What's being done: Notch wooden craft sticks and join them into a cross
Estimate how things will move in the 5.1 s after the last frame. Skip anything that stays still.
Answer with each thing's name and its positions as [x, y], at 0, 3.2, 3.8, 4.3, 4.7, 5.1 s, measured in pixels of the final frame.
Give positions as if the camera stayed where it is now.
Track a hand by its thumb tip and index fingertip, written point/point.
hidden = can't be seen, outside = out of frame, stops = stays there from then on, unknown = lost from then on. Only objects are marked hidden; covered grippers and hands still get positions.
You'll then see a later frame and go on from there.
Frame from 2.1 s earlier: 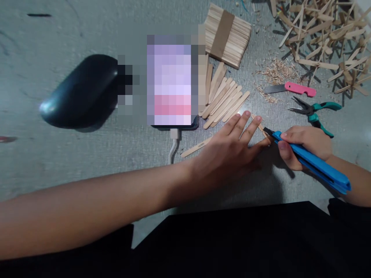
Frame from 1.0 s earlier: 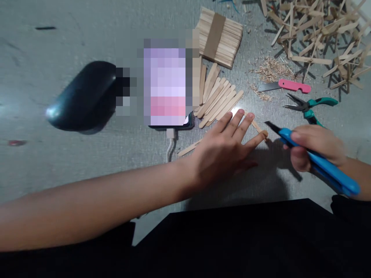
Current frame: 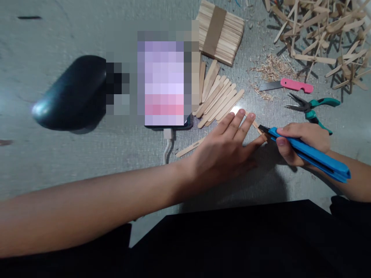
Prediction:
blue utility knife: [306, 154] [308, 155] [303, 159] [307, 157] [317, 162] [313, 156]
right hand: [272, 139]/[271, 136] [273, 140]/[275, 140] [269, 140]/[276, 148] [278, 142]/[275, 143] [283, 147]/[281, 146] [279, 141]/[279, 146]

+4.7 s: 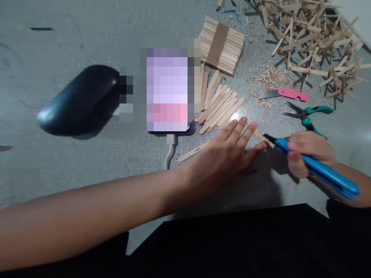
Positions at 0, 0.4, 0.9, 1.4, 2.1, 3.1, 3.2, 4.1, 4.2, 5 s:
blue utility knife: [313, 166] [310, 161] [307, 166] [300, 166] [308, 158] [311, 155] [311, 157] [309, 155] [309, 154] [308, 139]
wooden craft stick: [258, 135] [258, 134] [258, 135] [255, 134] [253, 136] [257, 143] [257, 143] [253, 145] stops
left hand: [252, 166]/[265, 141] [253, 167]/[265, 142] [253, 168]/[264, 142] [251, 164]/[263, 141] [249, 165]/[264, 140] [258, 154]/[259, 135] [258, 155]/[264, 128] [248, 152]/[260, 130] stops
right hand: [282, 152]/[279, 151] [277, 146]/[278, 151] [276, 146]/[278, 153] [272, 150]/[273, 153] [278, 145]/[276, 146] [279, 146]/[278, 148] [278, 148]/[276, 150] [273, 150]/[273, 152] [273, 151]/[273, 152] [274, 138]/[274, 136]

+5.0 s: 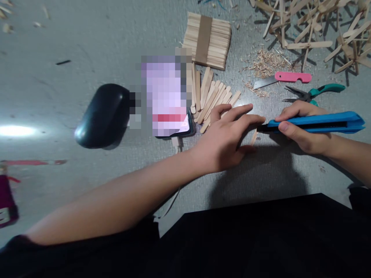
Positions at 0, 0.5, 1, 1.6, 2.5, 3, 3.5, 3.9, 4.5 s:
blue utility knife: [312, 124] [312, 136] [312, 132] [313, 137] [310, 140] [313, 135] [312, 147] [312, 147] [310, 151]
left hand: [249, 145]/[261, 121] [251, 146]/[260, 121] [252, 145]/[260, 121] [250, 143]/[263, 120] [258, 147]/[261, 119] [257, 172]/[271, 140] [259, 174]/[271, 138] [261, 174]/[274, 137] [261, 175]/[273, 135]
right hand: [273, 128]/[274, 125] [274, 142]/[274, 140] [274, 138]/[274, 136] [270, 142]/[275, 143] [275, 137]/[275, 139] [275, 132]/[278, 137] [276, 141]/[275, 139] [275, 140]/[275, 139] [273, 142]/[277, 146]

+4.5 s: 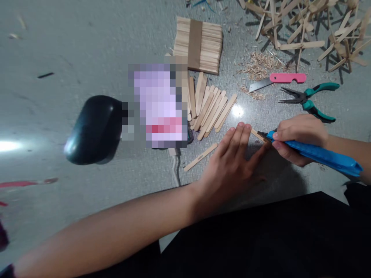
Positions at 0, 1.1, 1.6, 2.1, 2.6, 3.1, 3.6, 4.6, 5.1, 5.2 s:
blue utility knife: [311, 152] [315, 162] [315, 165] [314, 157] [308, 156] [308, 158] [308, 157] [305, 176] [304, 182] [305, 178]
wooden craft stick: [256, 134] [259, 136] [263, 137] [262, 134] [258, 135] [258, 134] [258, 134] [264, 130] [250, 146] [252, 146]
left hand: [263, 177]/[272, 136] [260, 175]/[269, 141] [263, 176]/[274, 142] [265, 176]/[275, 139] [265, 176]/[274, 137] [264, 177]/[273, 138] [264, 177]/[273, 140] [261, 165]/[268, 147] [263, 156]/[259, 158] [259, 153]/[254, 162]
right hand: [272, 144]/[277, 149] [277, 151]/[278, 154] [283, 156]/[283, 161] [284, 148]/[287, 148] [274, 147]/[277, 150] stops

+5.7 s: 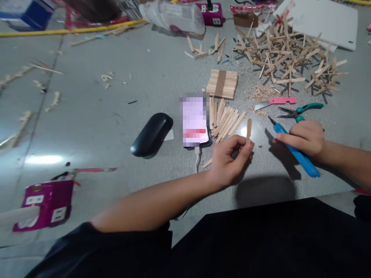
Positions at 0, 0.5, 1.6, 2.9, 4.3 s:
blue utility knife: [295, 149] [266, 142] [263, 140] stops
green-handled needle-nose pliers: [297, 114] [297, 114] [278, 140] [277, 136] [279, 134]
left hand: [255, 146]/[252, 153] [258, 142]/[253, 147] [252, 140]/[249, 145] [253, 141]/[254, 145] [254, 137]/[256, 143]
right hand: [278, 143]/[276, 141] [270, 138]/[259, 135] [277, 148]/[272, 135] [278, 147]/[272, 134] [274, 145]/[276, 134]

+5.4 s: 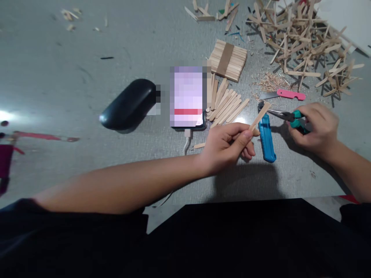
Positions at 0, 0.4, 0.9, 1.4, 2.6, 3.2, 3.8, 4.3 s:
wooden craft stick: [257, 120] [258, 121] [259, 122] [259, 122] [259, 120] [265, 128] [265, 129] [266, 131]
green-handled needle-nose pliers: [293, 118] [284, 133] [284, 134] [284, 135] [292, 123] [286, 134] [286, 134] [288, 137]
right hand: [290, 124]/[291, 117] [279, 139]/[279, 134] [277, 142]/[277, 137] [277, 143]/[277, 138] [287, 131]/[287, 123] [281, 141]/[277, 136] [281, 144]/[276, 138] [282, 145]/[277, 142]

